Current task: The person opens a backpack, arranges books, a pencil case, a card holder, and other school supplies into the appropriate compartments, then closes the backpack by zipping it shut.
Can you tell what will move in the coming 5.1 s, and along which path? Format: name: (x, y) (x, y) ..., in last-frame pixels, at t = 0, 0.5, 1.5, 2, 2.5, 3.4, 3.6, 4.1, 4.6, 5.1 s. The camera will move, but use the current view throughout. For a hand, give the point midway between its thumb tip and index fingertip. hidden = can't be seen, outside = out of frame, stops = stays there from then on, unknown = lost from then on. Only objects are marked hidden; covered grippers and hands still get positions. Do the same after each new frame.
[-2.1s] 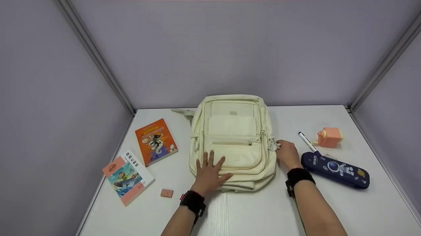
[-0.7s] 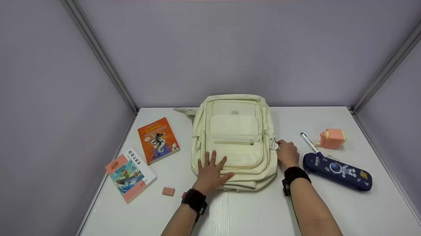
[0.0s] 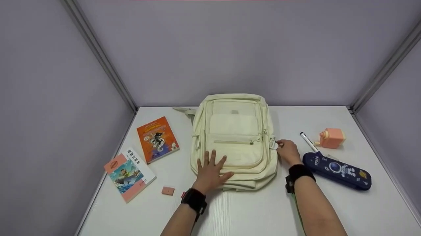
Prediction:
right hand: (276, 146) (274, 145) (277, 144) (279, 145) (278, 149) (276, 149) (276, 146) (277, 153) (276, 167) (274, 169)

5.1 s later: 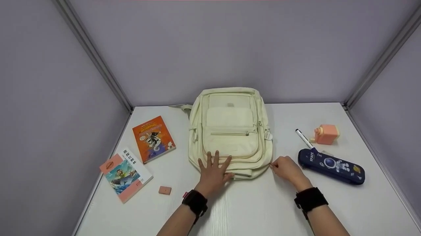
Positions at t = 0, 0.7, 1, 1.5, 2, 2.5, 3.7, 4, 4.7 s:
left hand: (231, 164) (230, 161) (228, 156) (227, 154) (227, 154) (226, 160) (239, 170) (239, 169) (235, 169)
right hand: (270, 166) (270, 165) (270, 163) (262, 169) (248, 165) (240, 168) (242, 165) (244, 159) (241, 160)

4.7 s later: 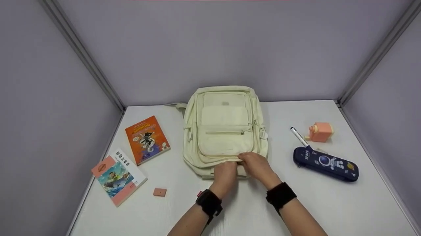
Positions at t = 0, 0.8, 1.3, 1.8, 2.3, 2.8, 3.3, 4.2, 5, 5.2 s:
left hand: (231, 169) (218, 170) (208, 168) (199, 168) (188, 168) (188, 170) (193, 169) (181, 161) (180, 154) (179, 150)
right hand: (237, 160) (240, 160) (241, 160) (242, 159) (243, 159) (233, 162) (217, 164) (219, 163) (220, 167) (221, 167)

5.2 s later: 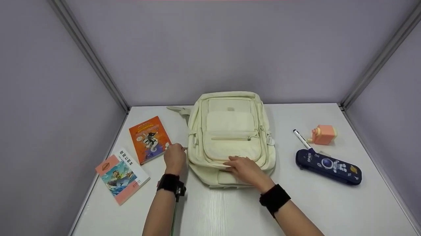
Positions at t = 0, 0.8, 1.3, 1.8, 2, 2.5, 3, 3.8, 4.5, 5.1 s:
left hand: (183, 151) (183, 145) (184, 146) (185, 144) (193, 143) (220, 160) (217, 156) (208, 138) (201, 142) (198, 125)
right hand: (224, 167) (225, 168) (225, 167) (225, 165) (225, 163) (225, 160) (228, 158) (244, 145) (248, 134) (250, 122)

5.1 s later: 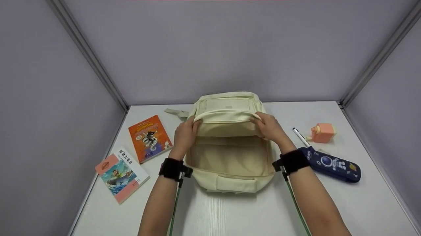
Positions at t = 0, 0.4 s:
left hand: (198, 124) (177, 125)

